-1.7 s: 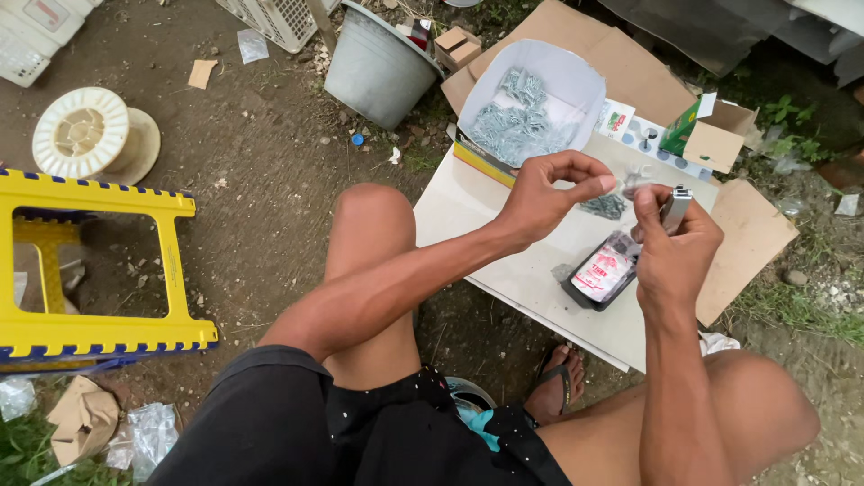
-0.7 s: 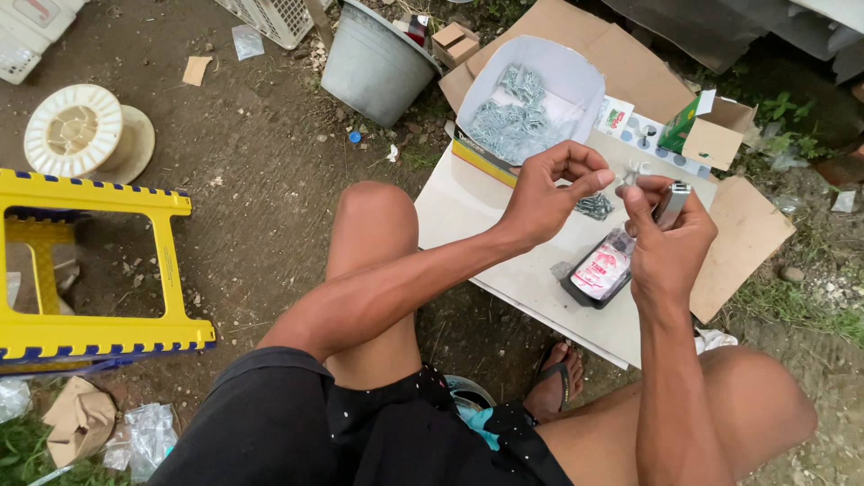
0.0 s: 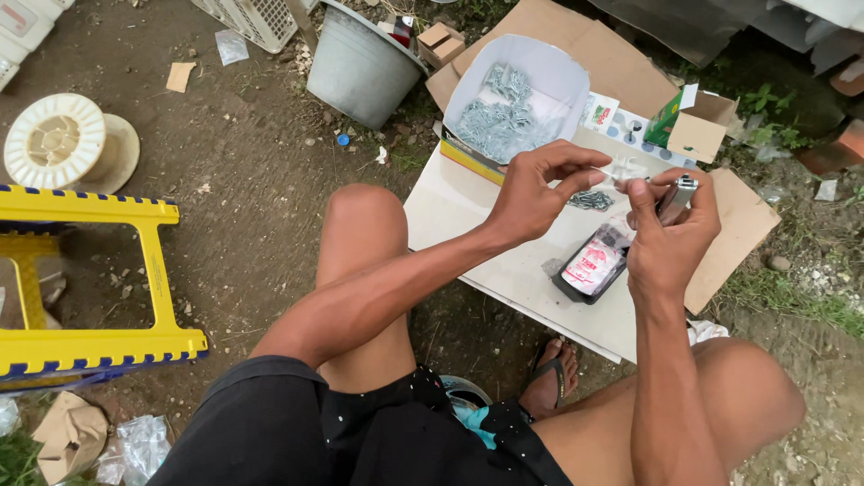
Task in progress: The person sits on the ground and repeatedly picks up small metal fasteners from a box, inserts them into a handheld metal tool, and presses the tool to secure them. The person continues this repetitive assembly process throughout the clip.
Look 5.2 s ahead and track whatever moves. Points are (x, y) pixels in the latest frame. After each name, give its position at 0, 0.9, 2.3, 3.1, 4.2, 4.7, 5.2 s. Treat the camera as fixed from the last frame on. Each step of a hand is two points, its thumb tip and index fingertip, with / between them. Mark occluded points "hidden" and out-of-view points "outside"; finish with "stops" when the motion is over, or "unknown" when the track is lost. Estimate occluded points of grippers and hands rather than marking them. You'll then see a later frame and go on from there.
small metal stapler: (678, 198) (653, 200) (647, 196) (644, 194) (659, 194) (645, 194) (641, 195)
left hand: (603, 177)/(609, 161) (593, 168)/(594, 165) (586, 179)/(592, 160) (589, 172)/(593, 168) (589, 177)/(593, 165) (586, 181)/(591, 168) (589, 178)/(590, 173)
right hand: (633, 176)/(658, 183) (626, 175)/(628, 177) (600, 197)/(620, 180) (617, 179)/(619, 177) (631, 182)/(619, 176) (608, 192)/(615, 181) (614, 178)/(610, 177)

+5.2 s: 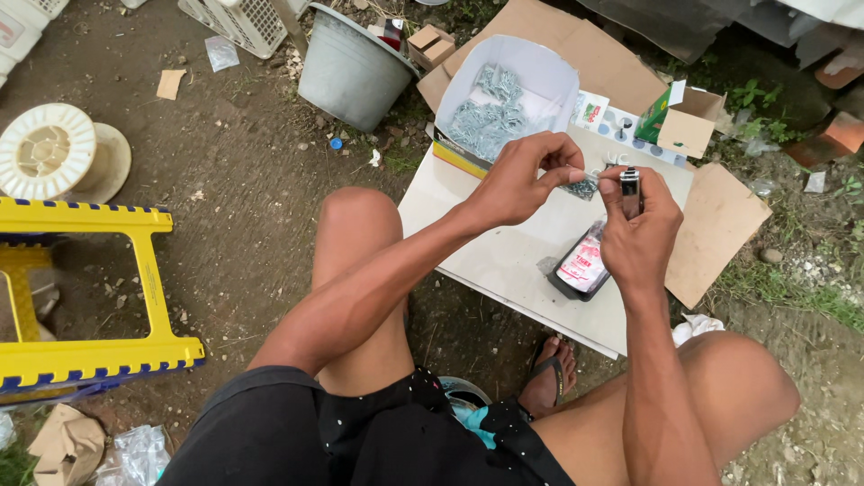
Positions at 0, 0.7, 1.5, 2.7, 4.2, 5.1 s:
small metal stapler: (630, 190) (635, 189) (639, 186) (633, 175) (669, 172) (687, 182)
small clear bag of screws: (583, 185) (583, 189) (590, 191) (593, 193) (574, 200) hidden
left hand: (579, 175)/(580, 170) (582, 174)/(584, 172) (587, 177)/(587, 177) (587, 177)/(586, 178) (575, 181)/(570, 191) (514, 85)/(513, 88)
right hand: (604, 175)/(599, 173) (609, 177)/(604, 177) (615, 177)/(607, 177) (619, 187)/(629, 158) (661, 164)/(668, 154) (669, 182)/(679, 167)

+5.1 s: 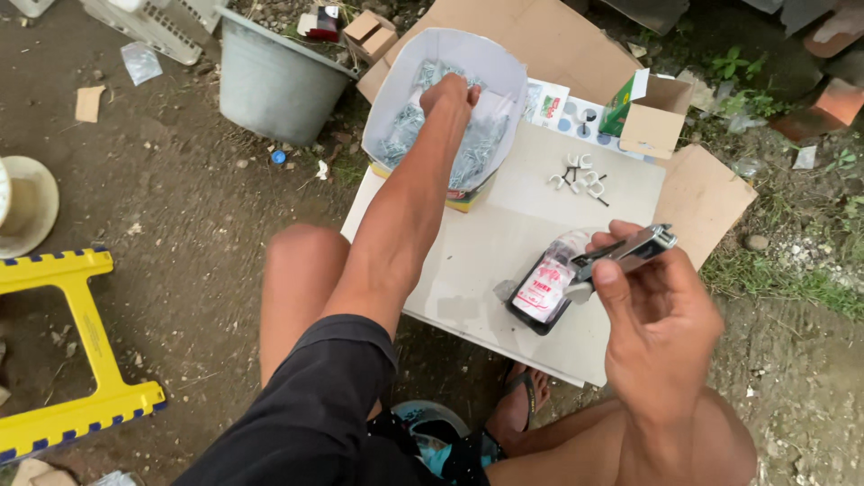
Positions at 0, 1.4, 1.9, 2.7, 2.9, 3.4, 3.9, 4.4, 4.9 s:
small metal stapler: (622, 257) (647, 246) (670, 252) (591, 238) (602, 240) (592, 232) (589, 233) (595, 237) (599, 230)
small clear bag of screws: hidden hidden hidden (514, 217) (519, 209) (512, 229) (511, 235) (505, 234) (503, 231)
left hand: (459, 86)/(459, 88) (506, 103)/(493, 96) (500, 95)/(496, 93) (500, 201)/(483, 169) (509, 233)/(503, 164) (509, 238)/(508, 186) (514, 242)/(513, 199) (506, 220)/(510, 206) (507, 223)/(501, 191)
right hand: (598, 261)/(615, 232) (628, 247)/(644, 219) (662, 244)/(653, 228) (528, 231)/(555, 208) (531, 221)/(553, 203) (531, 218)/(541, 213) (533, 220)/(541, 213) (539, 217)/(547, 209) (539, 213)/(554, 199)

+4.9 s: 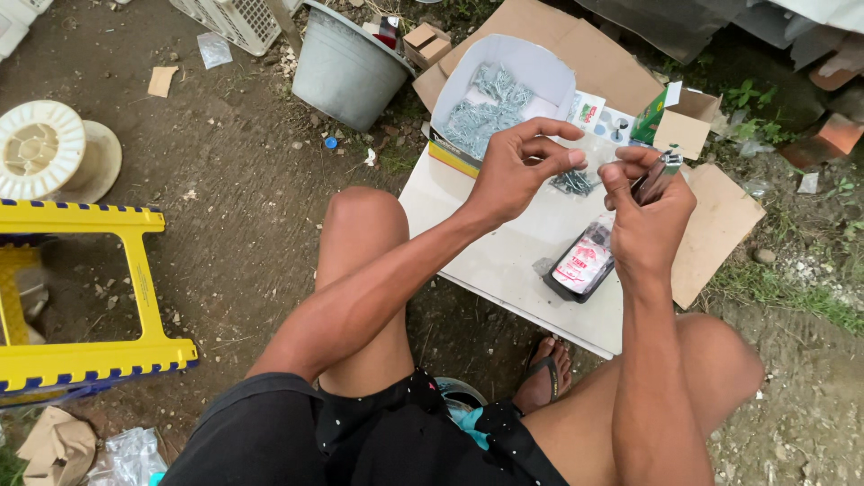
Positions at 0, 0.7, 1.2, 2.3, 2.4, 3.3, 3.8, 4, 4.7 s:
small metal stapler: (657, 175) (664, 180) (629, 187) (643, 180) (644, 180) (642, 176) (635, 178) (632, 178) (628, 179)
left hand: (588, 158)/(583, 134) (582, 158)/(592, 143) (573, 152)/(582, 143) (571, 148)/(578, 141) (570, 147)/(577, 141) (564, 171)/(575, 153) (564, 162)/(575, 152) stops
right hand: (606, 161)/(620, 151) (613, 159)/(631, 156) (598, 162)/(607, 155) (607, 158)/(614, 157) (610, 160)/(614, 160) (610, 171)/(602, 163) (576, 195)/(598, 172) (584, 180)/(599, 167) (601, 169)/(602, 164)

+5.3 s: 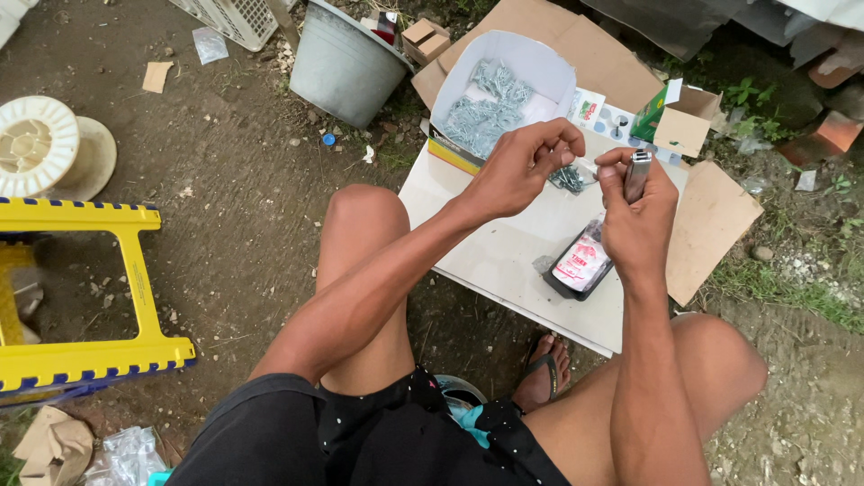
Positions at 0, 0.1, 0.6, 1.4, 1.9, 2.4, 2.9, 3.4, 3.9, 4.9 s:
small metal stapler: (636, 174) (636, 175) (642, 173) (633, 179) (621, 179) (625, 177) (627, 176) (629, 176) (670, 158) (622, 161)
right hand: (607, 164)/(600, 160) (607, 164)/(598, 163) (608, 172)/(596, 168) (597, 186)/(594, 177) (596, 177)/(592, 179) (594, 169)/(599, 171) (601, 167)/(602, 173) (604, 164)/(601, 169) (664, 155)/(655, 134) (610, 162)/(611, 146)

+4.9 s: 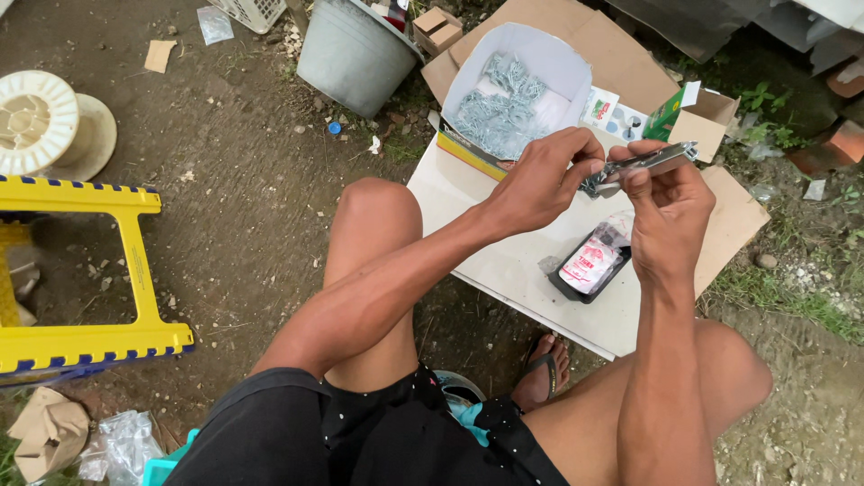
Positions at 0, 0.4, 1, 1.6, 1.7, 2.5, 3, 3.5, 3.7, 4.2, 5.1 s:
small metal stapler: (645, 165) (645, 171) (672, 169) (803, 181) (797, 178) (800, 166) (812, 175) (807, 182) (800, 179) (778, 193) (668, 193)
small clear bag of screws: (594, 184) (596, 199) (589, 210) hidden hidden hidden hidden hidden hidden hidden hidden
small clear bag of screws: hidden hidden hidden hidden hidden hidden hidden hidden hidden (568, 100) (638, 167)
left hand: (595, 161)/(591, 168) (603, 178)/(597, 180) (598, 194)/(590, 199) (527, 72)/(527, 79) (530, 70)/(532, 78) (534, 95)/(503, 101) (561, 76)/(539, 79) (562, 106)/(547, 91) (542, 107)/(545, 104) (566, 87)/(571, 90) (634, 200)/(646, 125)
right hand: (633, 166)/(633, 148) (629, 164)/(627, 167) (652, 160)/(648, 159) (812, 168)/(786, 163) (805, 166)/(781, 161) (805, 156)/(781, 154) (826, 161)/(792, 158) (820, 168)/(791, 162) (812, 166)/(782, 161) (790, 177)/(763, 168) (615, 192)/(637, 191)

